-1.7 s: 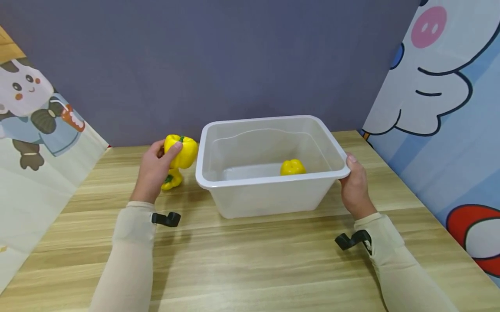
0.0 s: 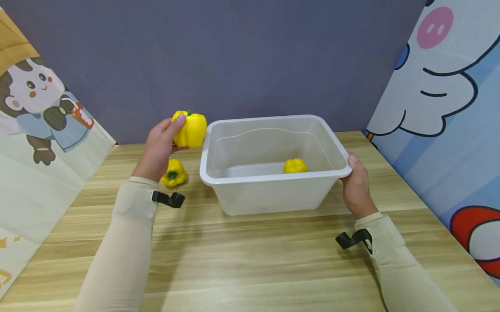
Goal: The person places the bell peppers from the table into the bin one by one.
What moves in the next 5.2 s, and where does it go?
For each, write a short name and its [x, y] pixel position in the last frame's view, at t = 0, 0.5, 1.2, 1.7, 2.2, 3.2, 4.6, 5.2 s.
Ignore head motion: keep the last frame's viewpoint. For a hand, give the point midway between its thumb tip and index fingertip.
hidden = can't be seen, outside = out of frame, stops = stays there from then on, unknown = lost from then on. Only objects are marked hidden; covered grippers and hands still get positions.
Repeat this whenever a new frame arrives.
yellow bell pepper: [190, 129] [195, 128] [208, 125] [217, 130] [221, 130] [234, 127] [242, 119] [251, 120]
left hand: [186, 117] [193, 116] [209, 114] [222, 120] [227, 121] [239, 117] [248, 109] [257, 110]

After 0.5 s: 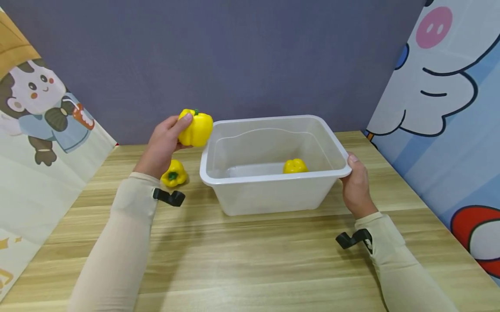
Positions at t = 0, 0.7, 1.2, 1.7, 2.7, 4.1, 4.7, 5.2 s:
yellow bell pepper: [195, 128] [209, 126] [217, 130] [221, 130] [233, 128] [242, 120] [250, 120] [255, 122]
left hand: [193, 117] [210, 114] [222, 121] [227, 121] [239, 117] [248, 109] [257, 110] [261, 114]

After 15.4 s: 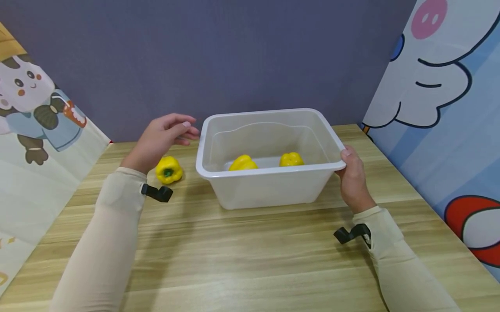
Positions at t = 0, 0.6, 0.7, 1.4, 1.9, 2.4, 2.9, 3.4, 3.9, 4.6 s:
left hand: [193, 121] [189, 129] [187, 130] [184, 136] [179, 140] [177, 144] [163, 140] [167, 146] [170, 152] [172, 158]

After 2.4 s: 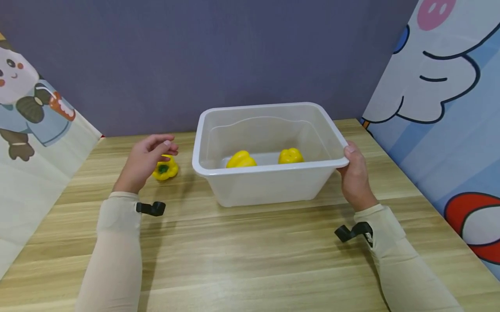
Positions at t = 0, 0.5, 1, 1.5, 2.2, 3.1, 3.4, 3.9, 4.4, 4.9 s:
left hand: [172, 139] [157, 136] [161, 141] [165, 148] [166, 154] [170, 156] stops

